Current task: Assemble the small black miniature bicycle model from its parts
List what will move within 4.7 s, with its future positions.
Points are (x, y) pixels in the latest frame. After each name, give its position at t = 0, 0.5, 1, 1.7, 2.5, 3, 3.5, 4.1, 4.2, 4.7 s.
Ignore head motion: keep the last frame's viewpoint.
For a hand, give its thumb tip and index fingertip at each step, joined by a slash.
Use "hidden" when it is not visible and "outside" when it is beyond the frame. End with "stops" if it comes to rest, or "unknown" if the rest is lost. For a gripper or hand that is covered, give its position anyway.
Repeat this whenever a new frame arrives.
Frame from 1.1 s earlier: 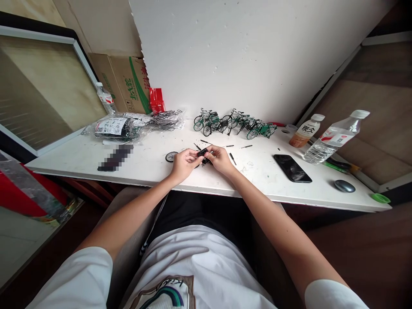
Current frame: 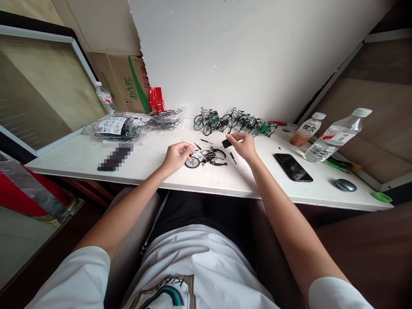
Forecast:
small black rectangular plastic part: (227, 143) (234, 153) hidden hidden hidden hidden (237, 152) stops
left hand: (194, 146)/(194, 149) (177, 145)/(178, 145) (179, 149)/(181, 151) (184, 155)/(185, 156) (182, 148)/(182, 150) (183, 149)/(183, 151) (191, 153)/(191, 154) (195, 157)/(196, 158) (195, 157)/(196, 158) (193, 154)/(193, 156)
right hand: (226, 135)/(227, 140) (235, 143)/(235, 149) (219, 149)/(222, 152) (221, 150)/(222, 152) (222, 148)/(223, 152) (222, 147)/(222, 150) (210, 143)/(211, 146) (203, 154)/(198, 157) (202, 154)/(199, 156) (212, 149)/(210, 150)

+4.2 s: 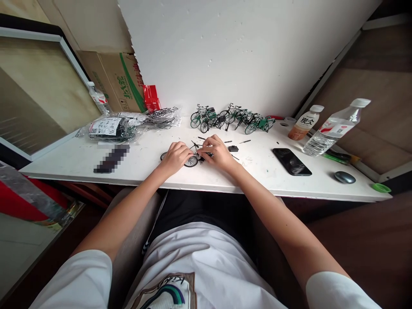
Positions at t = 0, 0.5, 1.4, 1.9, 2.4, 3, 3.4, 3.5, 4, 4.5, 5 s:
black miniature bicycle frame: (194, 149) (193, 146) (194, 148) (185, 148) (179, 152) (174, 157) (175, 157) (176, 157) (178, 156) stops
left hand: (193, 155)/(194, 156) (190, 153)/(190, 155) (194, 152)/(200, 150) (190, 142)/(189, 147) (183, 141)/(192, 148) (183, 146)/(182, 144) (181, 156)/(180, 150) (181, 157)/(181, 151) (181, 159)/(180, 154) (191, 151)/(188, 146) (192, 145)/(194, 147)
right hand: (199, 152)/(196, 154) (209, 147)/(208, 147) (203, 147)/(203, 154) (214, 144)/(211, 150) (212, 152)/(209, 150) (208, 159)/(207, 151) (211, 141)/(210, 143) (211, 140)/(210, 142) (211, 140)/(210, 142) (198, 148)/(197, 143) (198, 144)/(201, 145)

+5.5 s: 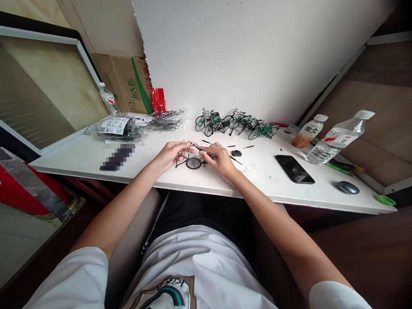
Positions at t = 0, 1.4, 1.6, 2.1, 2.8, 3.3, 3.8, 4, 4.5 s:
black miniature bicycle frame: (185, 157) (187, 161) (185, 161) (184, 164) (199, 139) (184, 142) stops
left hand: (193, 144)/(195, 146) (197, 151)/(197, 156) (198, 152)/(197, 155) (200, 158)/(192, 150) (199, 142)/(207, 149) (200, 143)/(201, 156) (194, 146)/(191, 154) stops
right hand: (200, 152)/(196, 149) (199, 154)/(196, 148) (198, 153)/(194, 153) (198, 152)/(194, 154) (212, 136)/(210, 140) (204, 146)/(204, 149) (216, 155)/(215, 158) (219, 159)/(212, 158) (221, 157)/(218, 159)

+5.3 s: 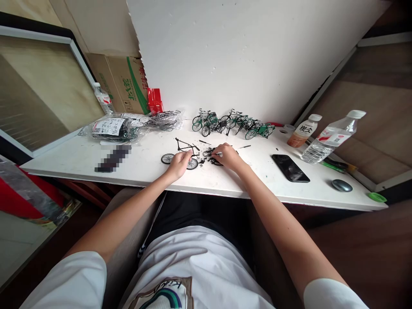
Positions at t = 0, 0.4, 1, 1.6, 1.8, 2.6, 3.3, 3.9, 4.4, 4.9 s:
right hand: (214, 155)/(211, 156) (214, 153)/(213, 154) (218, 148)/(216, 148) (218, 152)/(214, 154) (215, 153)/(210, 155) (215, 149)/(212, 151) (201, 151)/(196, 153) (198, 153)/(194, 155) (199, 151)/(194, 153) (198, 154)/(194, 156)

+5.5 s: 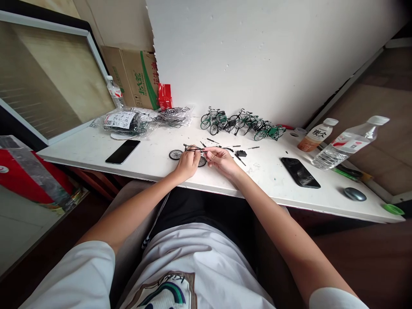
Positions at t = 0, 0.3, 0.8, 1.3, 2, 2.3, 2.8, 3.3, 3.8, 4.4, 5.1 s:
black miniature bicycle frame: (194, 149) (195, 149) (195, 151) (197, 155) (197, 160) (196, 161) (193, 156) (189, 145) (187, 143) (192, 147) (192, 140)
left hand: (200, 150)/(200, 155) (199, 150)/(200, 155) (198, 151)/(199, 155) (200, 152)/(201, 157) (200, 154)/(200, 157) (199, 155)/(200, 158) (199, 155)/(198, 158) (195, 147)/(197, 149) (197, 149)/(198, 151) (199, 152)/(201, 147) (201, 144)/(203, 142)
right hand: (207, 153)/(204, 151) (208, 151)/(204, 153) (208, 154)/(203, 153) (209, 154)/(204, 152) (207, 156)/(208, 157) (206, 156)/(208, 157) (202, 158)/(205, 160) (203, 156)/(202, 152) (203, 158)/(202, 157) (203, 159)/(203, 158) (211, 151)/(208, 149)

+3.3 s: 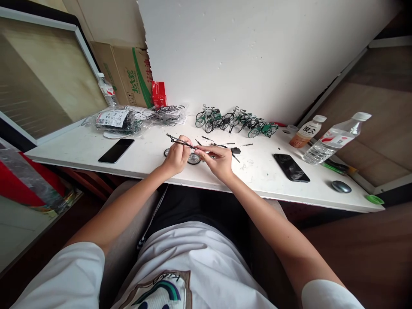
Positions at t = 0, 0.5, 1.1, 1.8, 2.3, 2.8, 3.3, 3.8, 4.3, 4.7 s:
black miniature bicycle frame: (182, 142) (180, 140) (185, 144) (185, 137) (185, 133) (187, 136) (185, 122) (180, 130) (165, 126) (162, 133)
left hand: (189, 144)/(191, 146) (190, 146)/(192, 148) (193, 149)/(194, 144) (193, 141)/(195, 139) (192, 144)/(194, 140) (193, 146)/(195, 143) (195, 133)/(194, 140) (194, 141)/(191, 141) (181, 135)/(176, 139) (174, 147)/(168, 146)
right hand: (196, 152)/(196, 149) (196, 154)/(195, 154) (196, 156)/(197, 155) (203, 148)/(201, 145) (199, 152)/(201, 151) (197, 155)/(199, 153) (198, 150)/(197, 142) (221, 140)/(219, 140) (227, 143)/(224, 146) (224, 144)/(225, 147)

